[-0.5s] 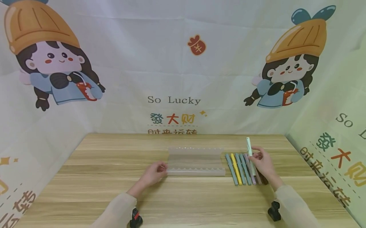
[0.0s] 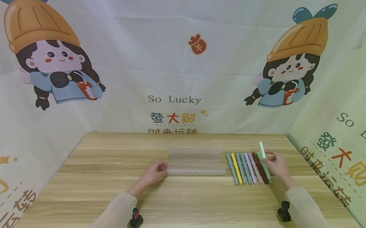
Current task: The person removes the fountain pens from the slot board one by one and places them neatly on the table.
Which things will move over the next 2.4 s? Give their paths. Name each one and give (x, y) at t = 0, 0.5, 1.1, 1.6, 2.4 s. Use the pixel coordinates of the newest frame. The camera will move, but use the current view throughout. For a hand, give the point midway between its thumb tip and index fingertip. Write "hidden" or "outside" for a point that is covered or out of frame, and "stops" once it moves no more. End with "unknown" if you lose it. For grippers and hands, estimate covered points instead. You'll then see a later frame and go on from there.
pale mint fountain pen: (265, 159) (270, 165) stops
right hand: (254, 152) (258, 157) stops

